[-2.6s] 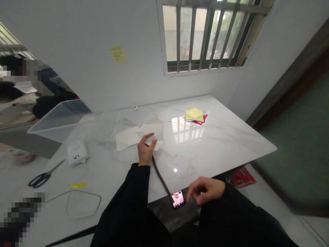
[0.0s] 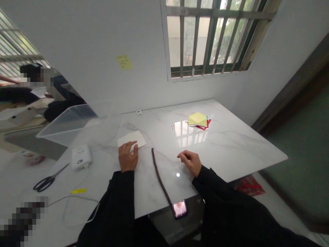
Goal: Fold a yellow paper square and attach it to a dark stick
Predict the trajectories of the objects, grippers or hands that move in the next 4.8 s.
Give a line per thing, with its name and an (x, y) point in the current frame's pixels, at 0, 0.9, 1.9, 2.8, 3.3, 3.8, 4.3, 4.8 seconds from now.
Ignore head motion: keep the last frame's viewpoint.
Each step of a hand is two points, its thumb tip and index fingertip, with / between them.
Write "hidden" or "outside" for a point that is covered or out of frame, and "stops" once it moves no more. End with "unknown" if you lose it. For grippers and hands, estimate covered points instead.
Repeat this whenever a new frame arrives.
dark brown stick: (160, 180) (160, 180) (160, 180) (151, 193) stops
left hand: (137, 145)/(137, 142) (137, 147)/(140, 145) (139, 147)/(142, 145) (156, 152)/(158, 150) (150, 147)/(151, 147) (148, 146)/(150, 146) (148, 147)/(150, 146) (151, 131)/(152, 131)
right hand: (181, 156)/(178, 160) (214, 201)/(212, 204) (213, 226)/(213, 230) unknown

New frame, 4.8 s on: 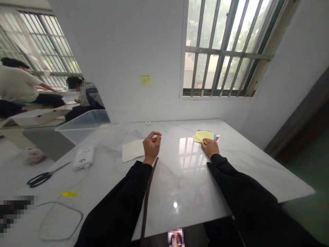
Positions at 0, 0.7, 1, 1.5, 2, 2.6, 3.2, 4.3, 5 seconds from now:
yellow paper square: (204, 137) (201, 137) (199, 134) (189, 130) (205, 127) (202, 119) (177, 149) (176, 154) (174, 159)
creased white paper sheet: hidden hidden hidden (190, 137) (214, 128) (203, 137) stops
left hand: (159, 136)/(160, 138) (164, 143)/(166, 144) stops
right hand: (203, 142)/(203, 139) (202, 142)/(204, 138) (205, 138)/(203, 137) (202, 127)/(199, 126) (209, 131)/(207, 128) (212, 121)/(207, 122) (187, 146)/(185, 151) (183, 151)/(181, 154) (181, 156)/(181, 157)

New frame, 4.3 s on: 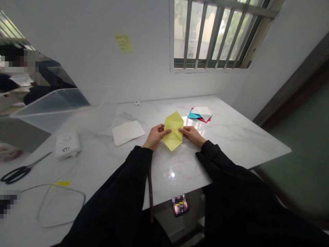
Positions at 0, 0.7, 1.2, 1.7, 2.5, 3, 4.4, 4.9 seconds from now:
left hand: (173, 130)/(170, 128) (175, 136)/(172, 134) (174, 133)/(171, 131) (174, 133)/(171, 131) (176, 137)/(173, 135) (177, 137)/(173, 135) (174, 130)/(173, 133) (173, 128)/(172, 131)
right hand: (180, 129)/(177, 133) (177, 135)/(176, 136) (176, 132)/(175, 134) (177, 132)/(175, 132) (176, 138)/(178, 140) (177, 137)/(178, 139) (177, 133)/(177, 134) (176, 133)/(176, 134)

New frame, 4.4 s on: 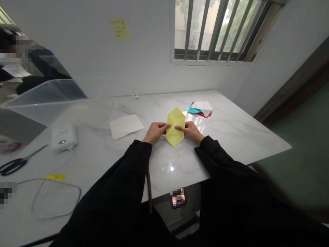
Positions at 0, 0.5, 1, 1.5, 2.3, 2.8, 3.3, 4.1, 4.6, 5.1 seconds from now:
yellow paper square: (175, 127) (176, 128) (175, 129) (176, 128) (178, 126) (179, 125) (179, 121) (176, 120) (172, 120) (172, 120)
left hand: (173, 125)/(172, 128) (172, 122)/(170, 126) (169, 121)/(166, 124) (172, 124)/(168, 126) (174, 129)/(171, 126) (174, 133)/(172, 127) (167, 127)/(170, 116) (175, 125)/(172, 124) (172, 125)/(163, 112) (170, 122)/(163, 116)
right hand: (175, 127)/(175, 129) (175, 128)/(175, 129) (174, 131)/(173, 130) (175, 128)/(175, 128) (177, 125)/(177, 126) (177, 124)/(177, 125) (180, 120)/(178, 121) (175, 122)/(174, 124) (175, 121)/(176, 126) (173, 124)/(176, 130)

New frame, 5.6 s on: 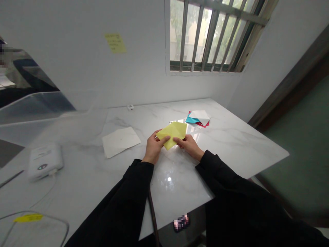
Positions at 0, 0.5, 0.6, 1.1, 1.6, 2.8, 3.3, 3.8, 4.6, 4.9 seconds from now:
yellow paper square: (173, 134) (172, 134) (172, 134) (171, 139) (172, 139) (168, 140) (167, 141) (167, 142) (167, 143) (165, 144)
left hand: (171, 136)/(164, 130) (171, 137)/(167, 133) (171, 136)/(167, 133) (172, 140)/(169, 136) (173, 140)/(171, 137) (169, 138)/(166, 139) (167, 144)/(166, 144) (168, 142)/(167, 144) (167, 143)/(167, 144) (166, 141)/(164, 144)
right hand: (173, 138)/(177, 144) (180, 132)/(178, 139) (187, 125)/(178, 134) (179, 133)/(176, 139) (176, 137)/(177, 141) (172, 137)/(171, 142) (171, 139)/(170, 145) (170, 139)/(171, 145) (169, 140)/(172, 146) (171, 137)/(171, 143)

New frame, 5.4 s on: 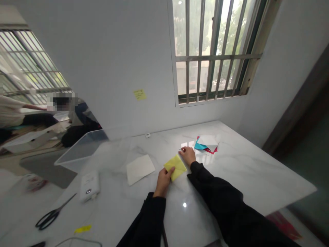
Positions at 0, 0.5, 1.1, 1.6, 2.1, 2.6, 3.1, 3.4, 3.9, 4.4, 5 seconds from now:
yellow paper square: (175, 167) (177, 167) (179, 167) (180, 167) (181, 164) stops
left hand: (176, 167)/(176, 168) (178, 167)/(177, 167) (179, 168)/(179, 166) (181, 167)/(180, 166) (182, 165)/(181, 165) (182, 163)/(181, 164) (183, 163)/(183, 164) (184, 162)/(184, 164) stops
right hand: (181, 152)/(181, 151) (188, 159)/(188, 160) (190, 165)/(189, 164) (193, 161)/(193, 161) (191, 159)/(191, 160) (186, 159)/(186, 160) (184, 164)/(184, 165) stops

